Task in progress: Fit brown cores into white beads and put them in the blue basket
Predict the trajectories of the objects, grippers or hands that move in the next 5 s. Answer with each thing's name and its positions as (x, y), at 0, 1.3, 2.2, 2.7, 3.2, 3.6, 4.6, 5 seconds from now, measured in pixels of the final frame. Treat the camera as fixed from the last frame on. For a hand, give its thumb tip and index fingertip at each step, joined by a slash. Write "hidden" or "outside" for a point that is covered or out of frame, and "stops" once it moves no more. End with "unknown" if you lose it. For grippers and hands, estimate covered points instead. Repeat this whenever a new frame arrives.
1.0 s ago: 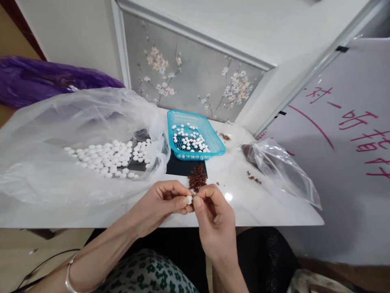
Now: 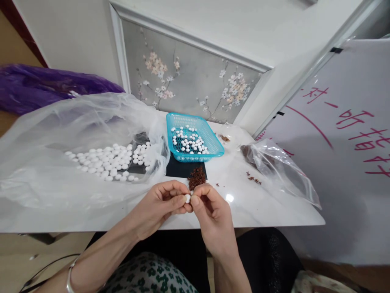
white bead: (188, 198) (185, 190) (185, 193) (185, 195) (185, 196) (186, 196) (186, 197) (188, 201)
small brown core: hidden hidden (194, 196) (190, 201) (190, 200) stops
left hand: (189, 198)/(187, 196) (184, 190)/(185, 188) (184, 193)/(184, 192) (185, 197)/(186, 194) (185, 197)/(185, 195) (186, 197)/(185, 196) (188, 200)/(187, 199) (189, 201)/(186, 182)
right hand: (194, 195)/(194, 204) (222, 182)/(217, 180) (201, 201)/(204, 199) (194, 204)/(194, 206) (193, 200)/(192, 203) (193, 201)/(192, 203) (191, 199)/(192, 203) (193, 204)/(182, 192)

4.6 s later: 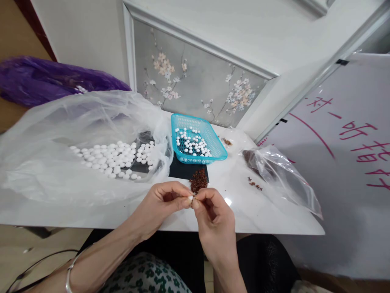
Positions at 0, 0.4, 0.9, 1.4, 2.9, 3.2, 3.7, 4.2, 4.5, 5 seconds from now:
white bead: (190, 199) (192, 203) (192, 206) (188, 197) hidden hidden hidden hidden hidden hidden
white bead: hidden hidden hidden hidden hidden hidden (151, 174) (187, 197) (183, 201) (183, 202)
small brown core: hidden hidden hidden hidden hidden hidden (211, 193) (205, 197) (188, 206) (188, 207)
left hand: (192, 202)/(190, 201) (193, 203)/(190, 184) (194, 208)/(191, 192) (188, 193)/(190, 190) (115, 169)/(125, 166) (129, 158)/(135, 158) (154, 179)/(155, 172) (188, 198)/(188, 195) (183, 198)/(188, 199) (184, 197)/(184, 202)
right hand: (194, 200)/(196, 205) (197, 206)/(186, 193) (197, 208)/(183, 205) (212, 202)/(204, 187) (212, 198)/(208, 193) (219, 194)/(214, 189) (219, 193)/(214, 193) (209, 196)/(206, 201) (194, 205)/(193, 208) (193, 205)/(192, 213)

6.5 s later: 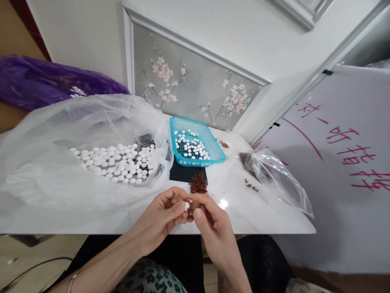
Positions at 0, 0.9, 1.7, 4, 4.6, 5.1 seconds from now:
white bead: (186, 206) (190, 215) (194, 216) hidden hidden hidden
white bead: hidden hidden hidden hidden (172, 200) (191, 196)
left hand: (188, 202)/(187, 202) (193, 213)/(188, 201) (198, 216)/(194, 209) (110, 170)/(112, 177) (173, 193)/(175, 197) (192, 196)/(192, 193)
right hand: (194, 210)/(188, 202) (194, 219)/(182, 209) (197, 220)/(186, 211) (198, 208)/(196, 210) (213, 196)/(207, 196) (210, 190)/(205, 193)

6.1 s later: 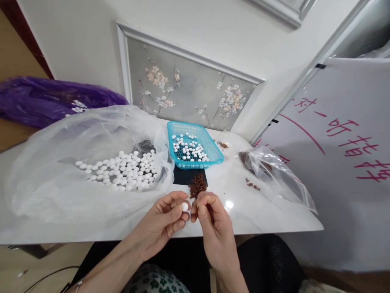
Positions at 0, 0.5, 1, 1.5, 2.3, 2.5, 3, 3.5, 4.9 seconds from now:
white bead: (185, 207) (185, 206) (185, 207) (186, 210) (189, 213) (190, 213) (191, 216) (193, 217) (197, 215)
small brown core: (197, 206) (192, 208) (188, 210) hidden hidden hidden hidden hidden hidden
left hand: (185, 208)/(185, 200) (185, 208)/(186, 202) (184, 207)/(185, 204) (186, 209)/(187, 207) (191, 209)/(187, 194) (191, 212)/(188, 196) (192, 214)/(189, 199) (195, 215)/(190, 200) (198, 217)/(195, 201)
right hand: (204, 204)/(200, 213) (197, 207)/(194, 214) (196, 207)/(192, 216) (196, 209)/(192, 218) (194, 217)/(182, 208) (194, 216)/(181, 209) (195, 218)/(184, 213) (196, 219)/(185, 217) (209, 210)/(200, 202)

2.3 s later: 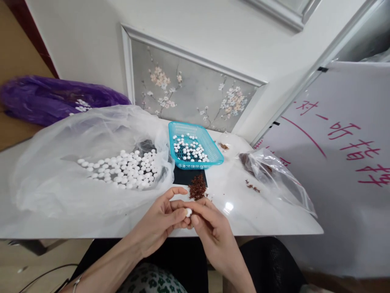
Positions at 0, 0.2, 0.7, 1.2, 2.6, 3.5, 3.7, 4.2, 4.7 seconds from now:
left hand: (190, 209)/(187, 194) (191, 211)/(187, 196) (191, 214)/(189, 199) (194, 215)/(190, 200) (197, 217)/(195, 202) (151, 173)/(152, 177) (150, 173)/(152, 177) (193, 201)/(192, 195) (190, 200)/(191, 196)
right hand: (193, 216)/(182, 207) (193, 216)/(180, 209) (194, 218)/(183, 213) (195, 219)/(184, 217) (208, 211)/(199, 202) (209, 199)/(204, 199) (211, 198)/(206, 200) (208, 196)/(203, 197) (214, 199)/(208, 192)

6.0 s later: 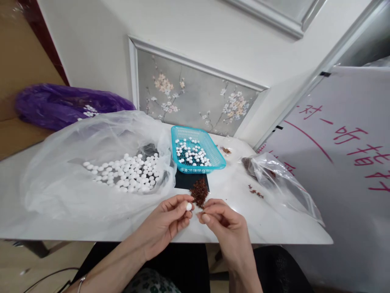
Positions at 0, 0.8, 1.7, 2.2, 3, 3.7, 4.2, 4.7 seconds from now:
white bead: hidden hidden hidden hidden hidden hidden (165, 182) (189, 205)
small brown core: (200, 212) (193, 209) (191, 212) hidden hidden hidden hidden hidden
left hand: (189, 205)/(192, 202) (187, 206)/(190, 204) (187, 207)/(186, 210) (188, 204)/(188, 208) (192, 208)/(188, 207) (147, 183)/(154, 185) (167, 186)/(170, 182) (189, 203)/(192, 200)
right hand: (202, 216)/(203, 215) (197, 210)/(195, 218) (197, 211)/(194, 220) (194, 208)/(193, 209) (197, 213)/(187, 213) (214, 167)/(209, 169) (209, 209)/(204, 213) (209, 207)/(207, 215)

